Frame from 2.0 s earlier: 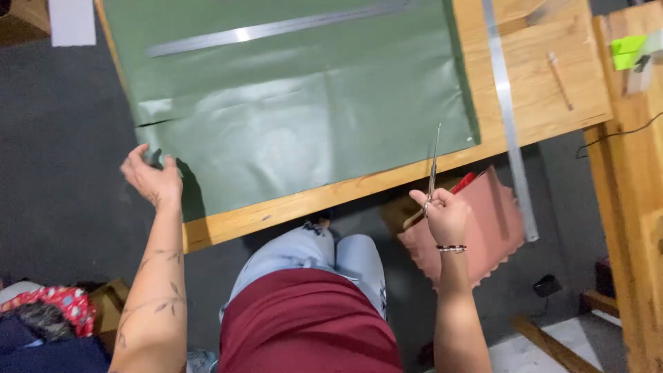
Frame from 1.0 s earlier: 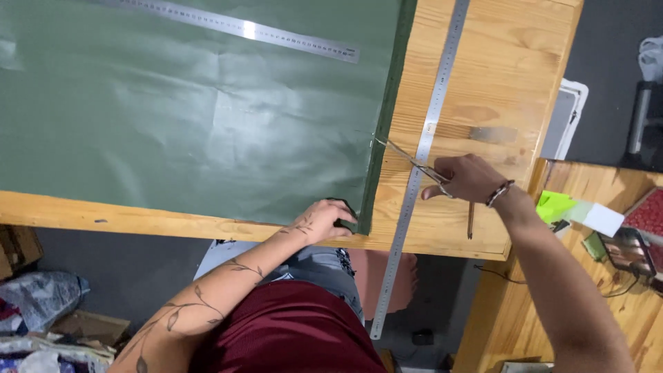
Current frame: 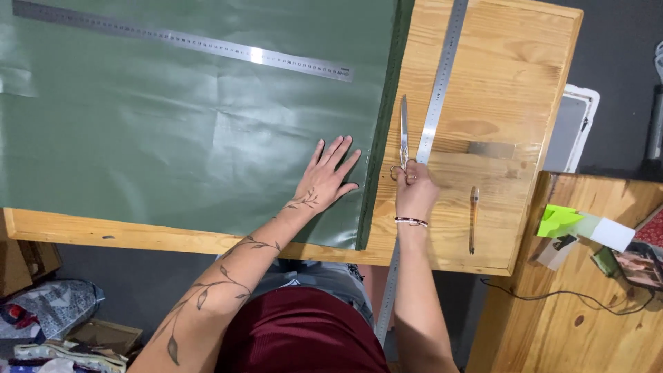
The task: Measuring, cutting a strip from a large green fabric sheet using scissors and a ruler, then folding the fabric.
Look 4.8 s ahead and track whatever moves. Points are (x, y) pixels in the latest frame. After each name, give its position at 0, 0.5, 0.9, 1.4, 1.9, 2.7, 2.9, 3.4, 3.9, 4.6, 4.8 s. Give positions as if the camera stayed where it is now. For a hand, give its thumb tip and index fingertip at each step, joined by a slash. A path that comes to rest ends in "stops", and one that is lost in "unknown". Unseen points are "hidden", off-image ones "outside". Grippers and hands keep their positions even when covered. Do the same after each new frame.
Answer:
large green fabric sheet: (192, 109) (191, 114) (190, 110) (196, 110) (206, 95) (195, 105) (197, 108) (200, 98) (200, 97) (194, 107) (195, 108)
left hand: (357, 186)/(360, 152) (359, 194)/(361, 153) (360, 194)/(361, 154) (358, 194)/(362, 155) (354, 229)/(362, 206) (343, 251)/(349, 224) (349, 246)/(347, 232) (356, 244)/(352, 242) (361, 244)/(354, 240) (342, 249)/(350, 227) (340, 248)/(347, 227)
right hand: (398, 172)/(407, 167) (364, 161)/(369, 166) (365, 162)/(370, 166) (365, 163)/(370, 168) (504, 159)/(504, 156) (353, 196)/(360, 197) (358, 193)/(363, 195) (378, 207)/(381, 209) (505, 155)/(507, 150) (348, 241)/(357, 239) (348, 245)/(354, 241)

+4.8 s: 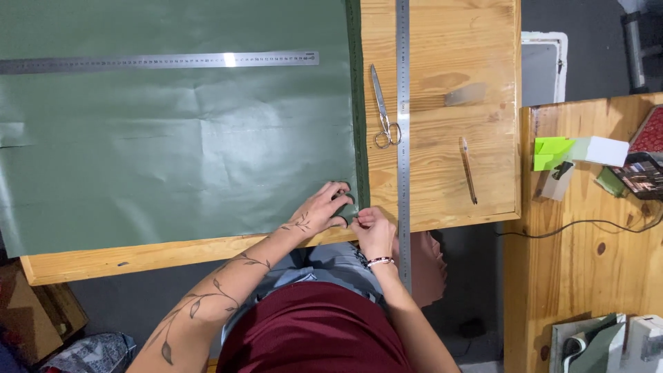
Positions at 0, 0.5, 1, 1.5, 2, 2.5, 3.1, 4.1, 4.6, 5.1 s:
metal scissors: (382, 110) (382, 110) (382, 110) (382, 114) (404, 120) (393, 121) (379, 123) (381, 123) (378, 124) (373, 124)
large green fabric sheet: (178, 119) (176, 115) (182, 122) (175, 134) (174, 123) (191, 139) (200, 141) stops
left hand: (345, 225)/(347, 204) (343, 233)/(349, 197) (343, 221)/(348, 213) (347, 214)/(341, 210) (344, 218)/(341, 214) (348, 225)/(340, 222) (351, 228)/(343, 221) (350, 221)/(343, 216) (350, 221)/(343, 217) (352, 217)/(345, 211)
right hand: (353, 222)/(358, 217) (421, 178)/(422, 181) (479, 94)/(481, 80) (394, 141)/(395, 129) (432, 132)/(436, 123) (414, 142)/(429, 113) (400, 141)/(417, 125) (401, 140)/(421, 117) (397, 139)/(419, 118) (395, 142)/(410, 127)

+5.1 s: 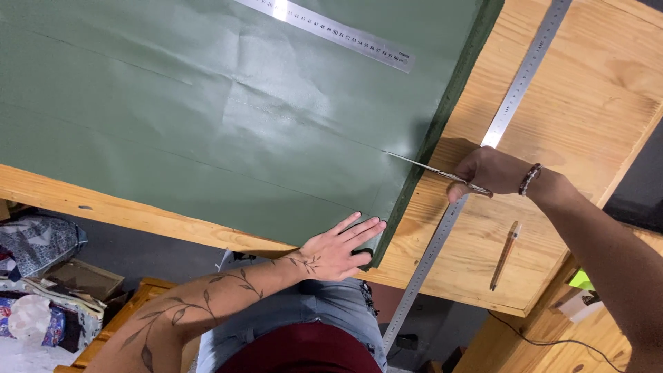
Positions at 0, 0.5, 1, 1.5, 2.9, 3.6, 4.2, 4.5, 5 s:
metal scissors: (435, 171) (426, 168) (411, 163) (407, 162) (378, 149) (360, 145) (351, 141) (345, 138) (330, 133)
large green fabric sheet: (223, 104) (222, 105) (222, 102) (223, 100) (227, 105) (226, 96) (206, 77) (219, 77) (217, 75)
left hand: (364, 265)/(360, 255) (364, 266)/(361, 255) (364, 268)/(362, 258) (363, 265)/(360, 257) (358, 262)/(360, 258) (352, 265)/(356, 260) (321, 211)/(317, 185) (265, 160)/(209, 126) (263, 159)/(204, 128)
right hand: (448, 200)/(474, 192) (445, 194)/(467, 188) (419, 199)/(445, 188) (417, 195)/(441, 187) (386, 180)/(398, 168) (371, 170)/(398, 172) (359, 167)/(390, 160) (351, 165)/(378, 156) (339, 164)/(366, 150)

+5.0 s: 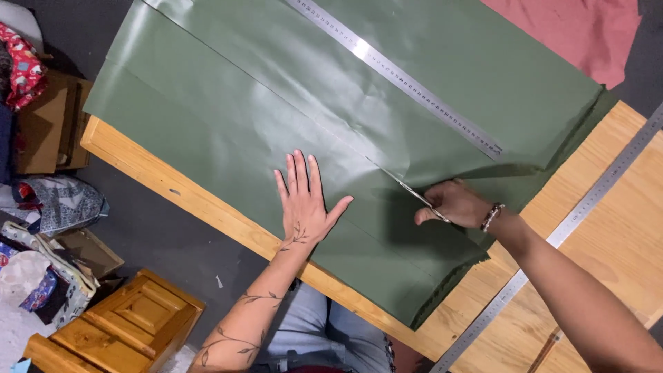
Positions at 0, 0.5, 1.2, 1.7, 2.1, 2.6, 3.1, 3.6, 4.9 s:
metal scissors: (409, 191) (410, 189) (398, 180) (384, 170) (383, 167) (372, 160) (362, 152) (359, 150) (441, 242)
large green fabric sheet: (342, 119) (334, 114) (317, 117) (304, 116) (299, 113) (297, 112) (294, 110) hidden (328, 88)
right hand: (411, 220)/(438, 215) (411, 217)/(441, 212) (397, 208)/(426, 205) (384, 200)/(412, 198) (386, 197)/(415, 195) (374, 190)/(404, 189) (367, 182)/(394, 180) (362, 179)/(390, 177) (422, 273)/(435, 280)

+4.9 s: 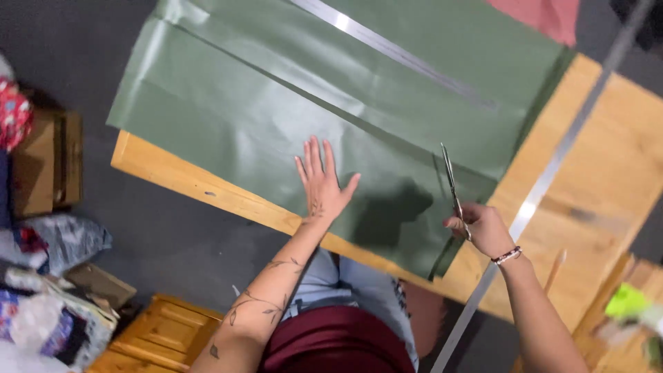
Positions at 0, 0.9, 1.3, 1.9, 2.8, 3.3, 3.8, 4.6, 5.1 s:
metal scissors: (454, 193) (489, 259) (488, 257) (430, 302) (404, 297) (409, 289) stops
large green fabric sheet: (357, 67) (415, 180) stops
green fabric strip: (285, 145) (333, 180) (350, 197) (329, 168) (334, 174) (333, 170) (329, 167) (326, 164) (323, 165)
left hand: (358, 176)/(327, 141) (425, 246)/(413, 209) (427, 243)/(411, 207) (404, 277)/(403, 274) (423, 265)/(415, 268) stops
right hand: (442, 222)/(454, 227) (497, 285)/(514, 277) (497, 283)/(513, 272) (414, 323)/(422, 330) (382, 312)/(386, 320) (388, 299)/(387, 312) (391, 301)/(390, 314) (389, 300)/(391, 320) (389, 297)/(391, 315)

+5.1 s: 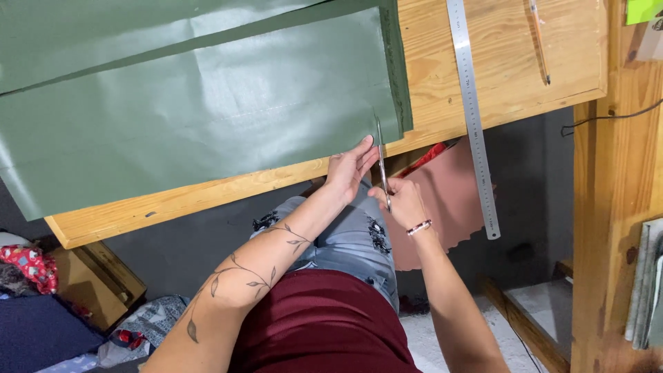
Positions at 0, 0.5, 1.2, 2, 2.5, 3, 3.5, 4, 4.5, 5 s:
metal scissors: (381, 164) (381, 152) (380, 151) (379, 131) (376, 133) (377, 133) (379, 132) (377, 114) stops
green fabric strip: (202, 116) (200, 116) (199, 114) (188, 113) (191, 119) (187, 115) (171, 118) (165, 111) stops
left hand: (373, 136)/(372, 143) (372, 137)/(373, 146) (372, 137)/(372, 144) (373, 137)/(371, 149) (370, 147)/(367, 155) (370, 163)/(366, 182) (349, 55)/(339, 45) (356, 53)/(330, 34) (354, 53)/(340, 46) (355, 50)/(341, 45)
right hand: (364, 188)/(381, 203) (362, 174)/(378, 192) (361, 176)/(378, 195) (362, 154)/(374, 173) (358, 156)/(372, 175) (366, 160)/(377, 176) (362, 167)/(401, 164) (361, 145)/(396, 147) (357, 146)/(387, 157) (358, 145)/(388, 158)

